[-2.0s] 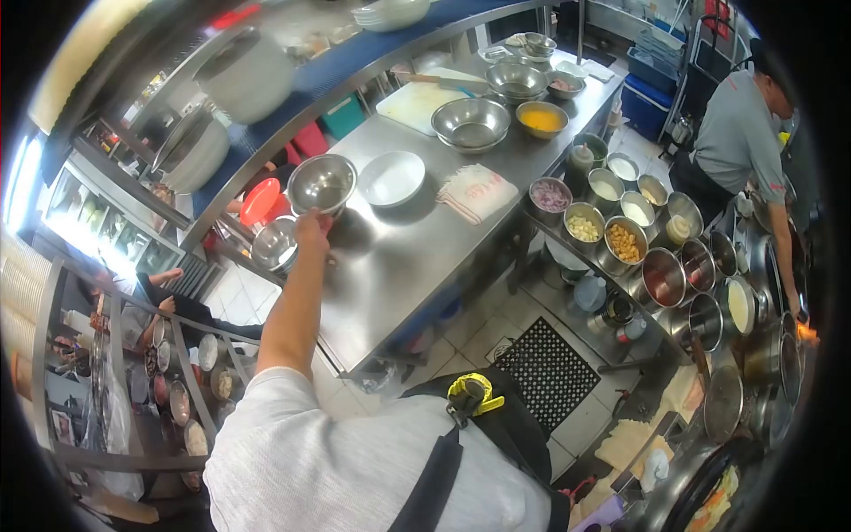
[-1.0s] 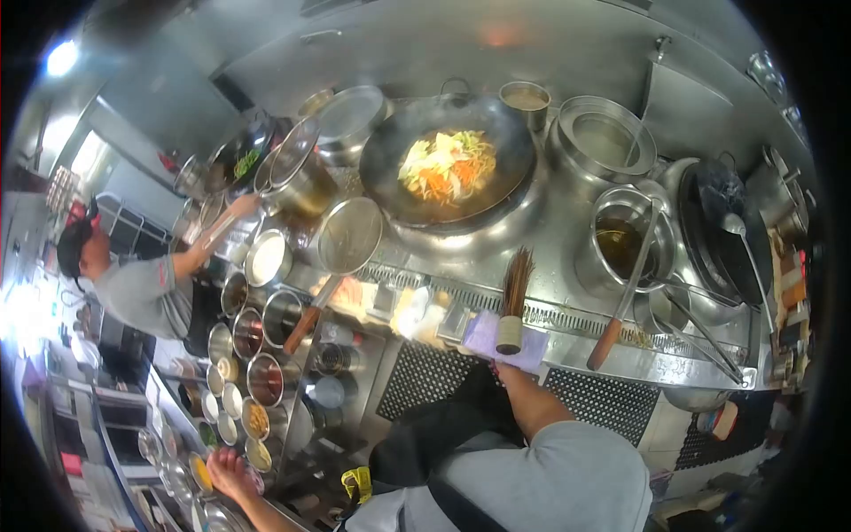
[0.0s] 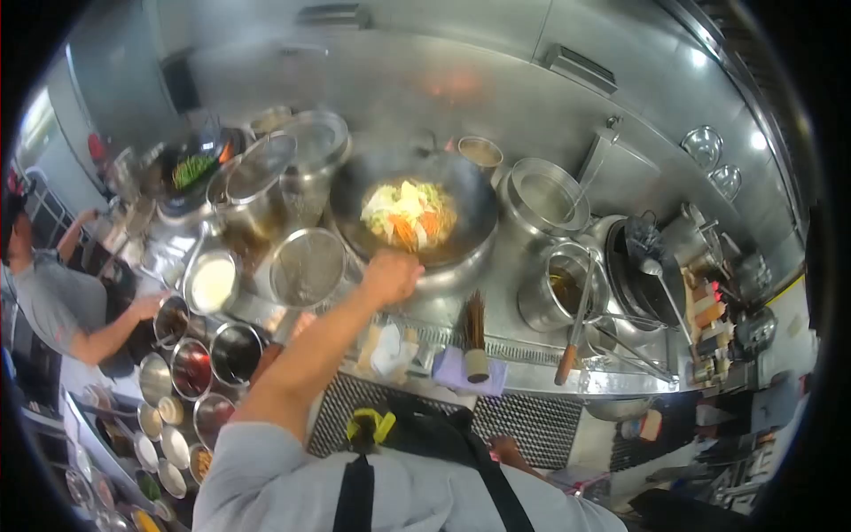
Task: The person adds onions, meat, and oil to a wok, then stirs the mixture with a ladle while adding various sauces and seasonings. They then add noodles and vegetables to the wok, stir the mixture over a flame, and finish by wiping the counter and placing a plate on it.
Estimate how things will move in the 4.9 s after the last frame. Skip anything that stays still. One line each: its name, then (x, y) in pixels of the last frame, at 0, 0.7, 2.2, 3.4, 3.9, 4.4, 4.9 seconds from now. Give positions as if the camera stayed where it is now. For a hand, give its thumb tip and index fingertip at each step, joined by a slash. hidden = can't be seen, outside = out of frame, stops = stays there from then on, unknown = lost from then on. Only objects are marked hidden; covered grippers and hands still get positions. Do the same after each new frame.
left hand: (420, 266)/(409, 269) (417, 271)/(409, 273) outside outside outside outside outside
right hand: (486, 448)/(487, 447) (486, 388)/(486, 383) (314, 516)/(310, 512) outside outside (301, 478)/(299, 470) (373, 432)/(378, 430)

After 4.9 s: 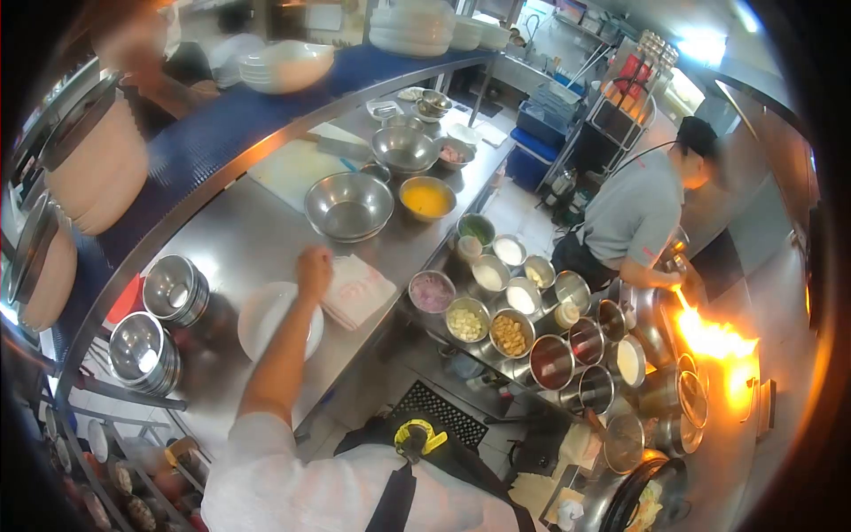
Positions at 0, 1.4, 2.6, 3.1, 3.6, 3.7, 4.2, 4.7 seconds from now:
white plate: (281, 323) (281, 323) (429, 375) (444, 374) (443, 349) (440, 350) (432, 364) (370, 302)
white cloth with red print: (355, 291) (358, 305) (250, 252) (234, 263) (259, 417) (249, 420) (293, 262) (264, 424)
left hand: (327, 256)/(328, 255) (372, 317)/(365, 294) (266, 246)/(256, 231) (252, 255)/(239, 242) (283, 427)/(277, 400) (271, 425)/(262, 400) (316, 254)/(304, 237) (294, 441)/(284, 410)
right hand: (481, 480)/(480, 484) (426, 371)/(430, 376) (464, 396)/(467, 378) (475, 399)/(478, 382) (475, 372)/(478, 356) (474, 372)/(477, 356) (471, 383)/(474, 363) (404, 317)/(406, 307)

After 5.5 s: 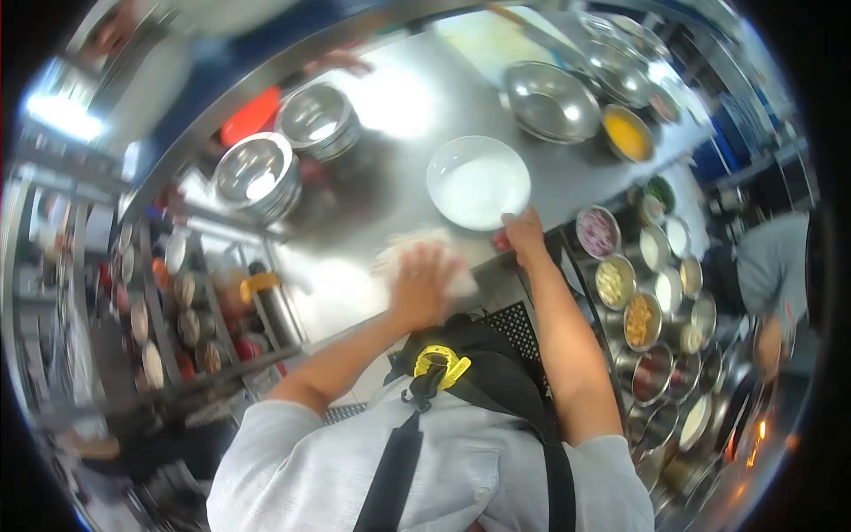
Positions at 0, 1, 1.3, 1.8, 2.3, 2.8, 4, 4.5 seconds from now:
white plate: (479, 182) (357, 227) stops
white cloth with red print: (424, 267) (489, 194) (494, 186) (492, 203) stops
left hand: (450, 299)/(454, 258) (514, 211)/(517, 180) (519, 204)/(520, 174) (518, 219)/(518, 188) (516, 225)/(523, 193) (515, 224)/(521, 192) (506, 261)/(513, 222) (506, 259)/(513, 221)
right hand: (504, 215)/(507, 211) (512, 277)/(514, 265) (553, 370)/(555, 369) (518, 407)/(522, 407) (506, 420)/(504, 423) (523, 406)/(524, 406) (524, 402)/(527, 399) (524, 392)/(529, 388)

